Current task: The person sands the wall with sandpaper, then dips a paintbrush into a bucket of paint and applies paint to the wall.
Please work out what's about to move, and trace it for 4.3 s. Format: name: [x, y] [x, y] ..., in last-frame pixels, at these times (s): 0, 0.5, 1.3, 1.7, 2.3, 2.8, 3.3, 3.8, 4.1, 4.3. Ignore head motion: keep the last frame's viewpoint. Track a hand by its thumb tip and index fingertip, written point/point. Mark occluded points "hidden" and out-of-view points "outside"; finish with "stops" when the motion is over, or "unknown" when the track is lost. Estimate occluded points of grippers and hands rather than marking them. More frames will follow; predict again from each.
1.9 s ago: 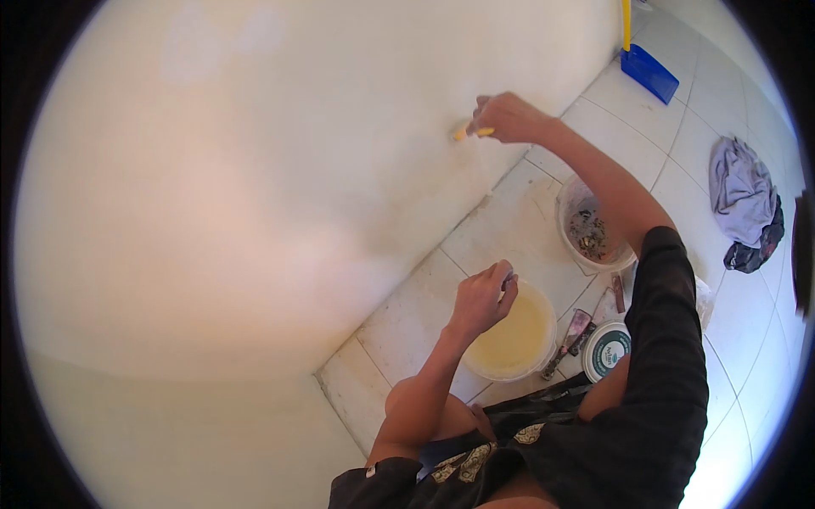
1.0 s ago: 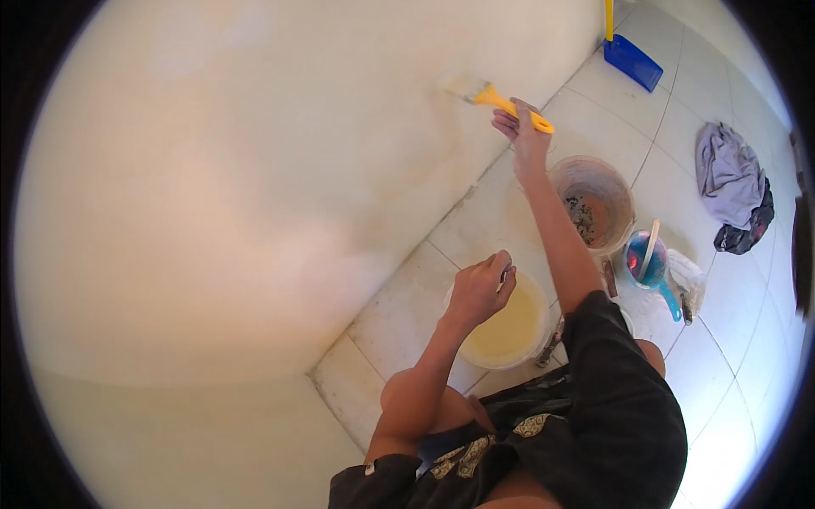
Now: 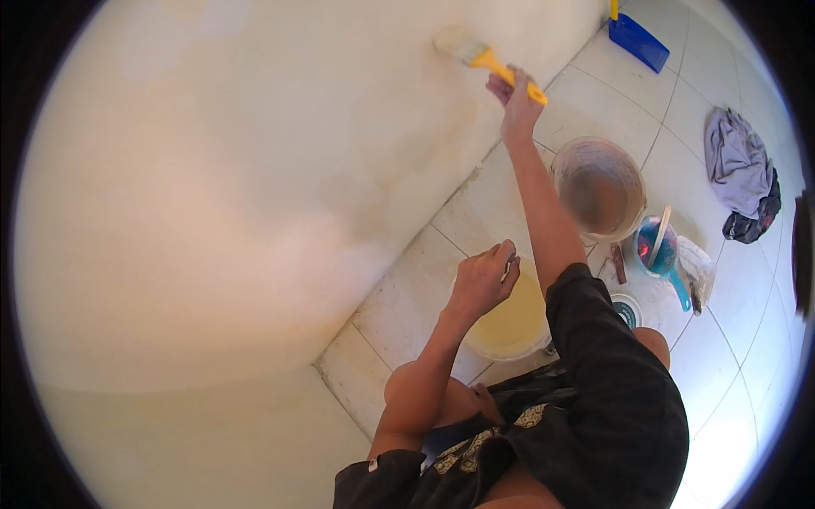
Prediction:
yellow-handled paintbrush: [492, 62] [500, 57] [501, 68] [481, 82] [464, 113] [481, 137] [447, 111] [447, 143] [442, 182] [434, 168]
left hand: [516, 261]/[507, 260] [515, 262]/[506, 260] [515, 264]/[508, 259] [515, 263]/[506, 259] [516, 263]/[507, 258] [486, 267]/[479, 262] [476, 270]/[469, 264] [470, 275]/[463, 271] [469, 279]/[461, 274] [466, 283]/[458, 277]
right hand: [523, 71]/[509, 68] [525, 54]/[508, 58] [534, 75]/[518, 75] [495, 73]/[488, 77] [474, 106]/[469, 111] [488, 126]/[486, 130] [479, 113]/[466, 112] [465, 138]/[455, 140] [449, 173]/[443, 179] [451, 162]/[439, 164]

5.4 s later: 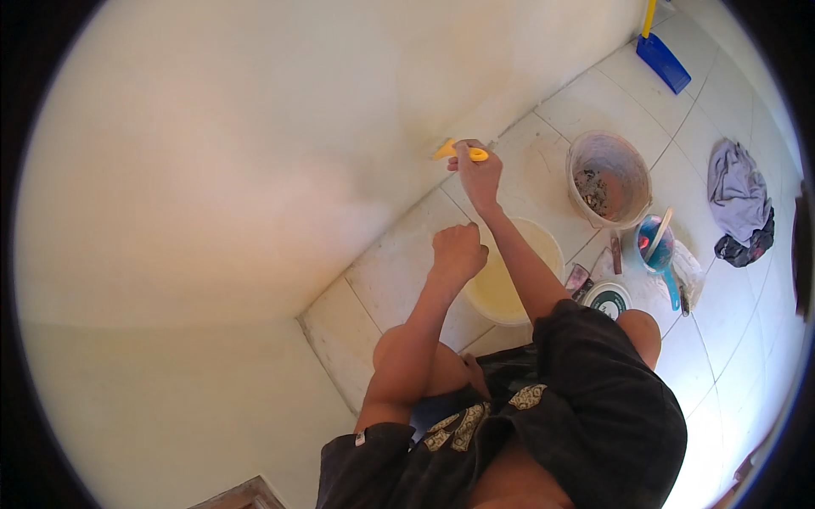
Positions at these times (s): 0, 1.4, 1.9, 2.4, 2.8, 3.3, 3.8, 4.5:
yellow-handled paintbrush: [456, 150] [530, 97] [523, 92] [543, 100] [565, 76] [596, 69] [719, 92] [646, 125]
small folded piece of sandpaper: hidden hidden hidden hidden hidden [493, 229] [467, 198] hidden
left hand: [477, 249]/[468, 242] [484, 245]/[475, 241] [491, 241]/[481, 238] [494, 238]/[485, 234] [495, 235]/[487, 232] [498, 229]/[488, 226] [480, 196]/[466, 199] [462, 276]/[456, 279]
right hand: [461, 143]/[455, 147] [541, 88]/[532, 93] [543, 86]/[528, 91] [556, 98]/[542, 99] [583, 78]/[568, 77] [626, 89]/[609, 75] [738, 129]/[729, 111] [672, 102]/[660, 113]

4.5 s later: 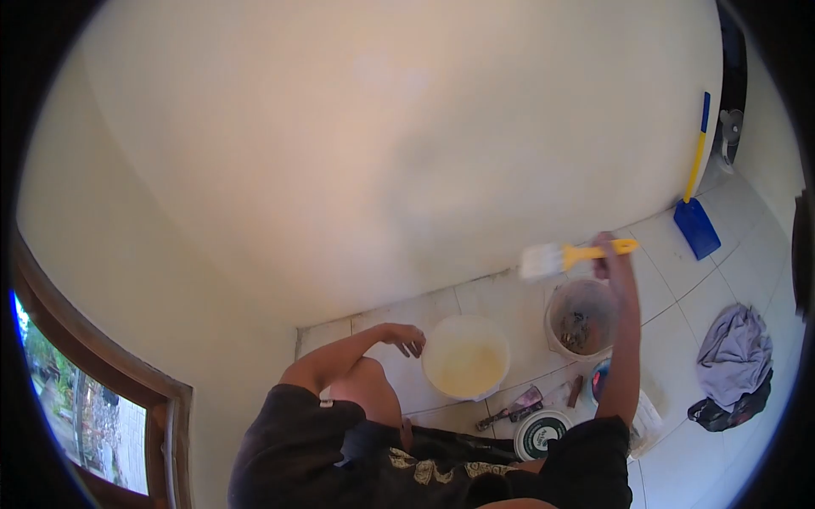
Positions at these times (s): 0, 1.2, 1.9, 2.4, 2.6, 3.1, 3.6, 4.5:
yellow-handled paintbrush: [577, 255] [431, 317] [443, 312] [447, 317] stops
white bucket of pale yellow paint: [466, 358] [429, 335] stops
left hand: [427, 343]/[425, 349] [397, 321]/[398, 321] [329, 459]/[332, 457] [333, 486]/[334, 486] [336, 487]/[337, 487] [344, 502]/[344, 500] [342, 505]/[344, 503] outside
right hand: [603, 237]/[594, 247] [429, 299]/[436, 309] [445, 299]/[446, 307] [446, 303]/[448, 311] [447, 305]/[448, 312] [445, 305]/[448, 312] [448, 304]/[450, 313] [439, 307]/[445, 313]

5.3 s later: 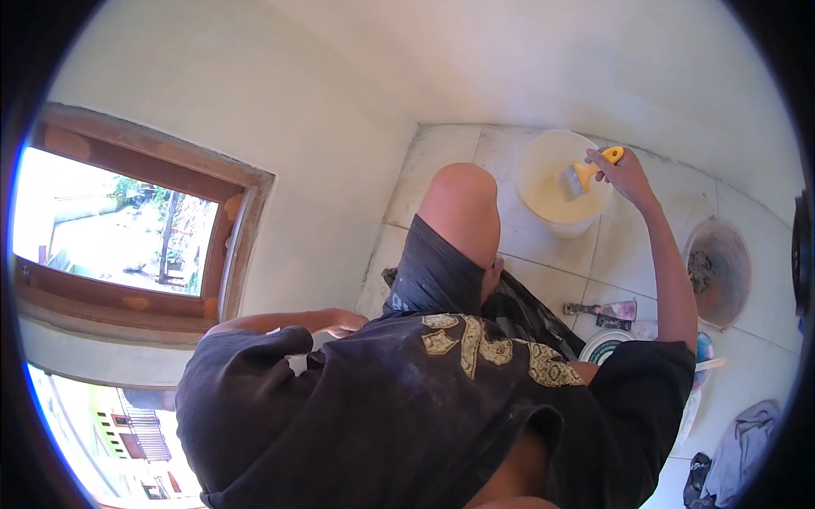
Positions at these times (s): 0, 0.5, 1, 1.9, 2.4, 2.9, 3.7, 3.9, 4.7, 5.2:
yellow-handled paintbrush: [590, 169] [587, 172] [587, 171] [579, 173] [584, 172] [584, 169] [598, 177] [592, 183] [597, 165] [407, 109]
left hand: [368, 339]/[373, 337] [370, 344]/[375, 342] [372, 348]/[378, 345] [375, 351]/[376, 350] [369, 351]/[375, 353] [377, 352]/[381, 353] [368, 350]/[372, 353] [370, 337]/[374, 340] [347, 344]/[358, 345] [373, 361]/[377, 355]
right hand: [591, 152]/[594, 162] [587, 153]/[590, 165] [588, 152]/[589, 162] [581, 154]/[582, 162] [585, 153]/[587, 163] [587, 151]/[588, 161] [604, 153]/[604, 169] [597, 161]/[599, 177] [619, 133]/[615, 148] [409, 99]/[411, 107]

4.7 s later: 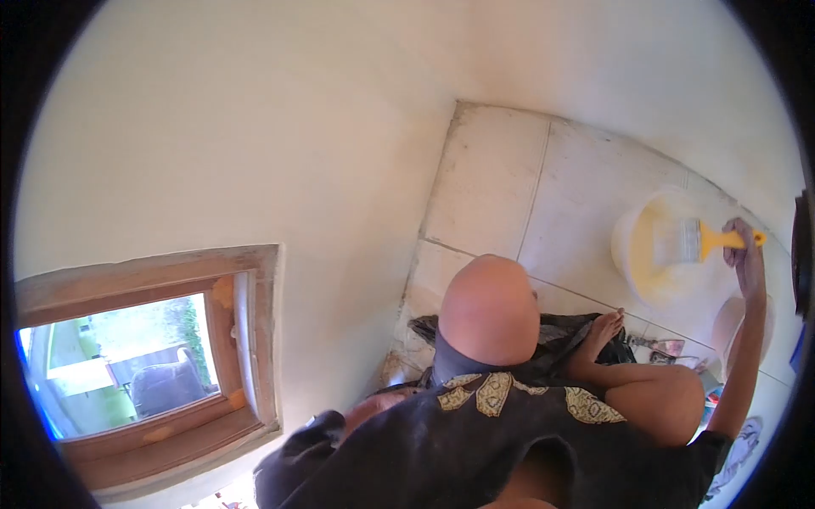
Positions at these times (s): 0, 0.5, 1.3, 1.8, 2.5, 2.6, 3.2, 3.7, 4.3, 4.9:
yellow-handled paintbrush: [708, 241] [479, 104] [480, 78] [469, 84] [484, 123] [460, 123] [423, 79] [429, 70] [493, 114] [474, 105]
left hand: [410, 408]/[418, 400] [452, 437]/[452, 425] [507, 339]/[501, 304] [512, 337]/[504, 297] [520, 336]/[517, 293] [525, 336]/[520, 295] [523, 338]/[518, 292] [519, 344]/[515, 298] stops
right hand: [741, 221]/[730, 230] [486, 88]/[482, 98] [496, 66]/[485, 77] [482, 73]/[475, 83] [488, 109]/[486, 116] [468, 110]/[465, 117] [464, 70]/[443, 76] [434, 56]/[433, 63] [494, 103]/[491, 111] [472, 91]/[474, 94]

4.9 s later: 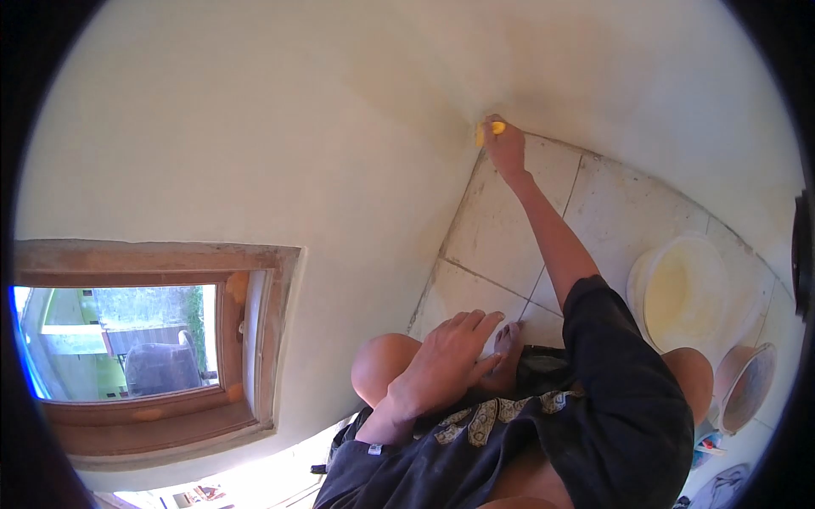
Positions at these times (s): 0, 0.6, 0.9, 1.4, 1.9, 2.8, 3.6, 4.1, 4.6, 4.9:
yellow-handled paintbrush: [488, 131] [475, 130] [498, 99] [465, 52] [486, 114] [510, 120] [512, 130] [513, 130] [503, 127] [482, 101]
right hand: [487, 118]/[489, 121] [476, 115]/[474, 124] [507, 86]/[499, 93] [485, 39]/[471, 48] [483, 103]/[487, 107] [518, 109]/[509, 113] [518, 121]/[511, 127] [518, 120]/[515, 124] [504, 120]/[505, 124] [484, 91]/[479, 97]

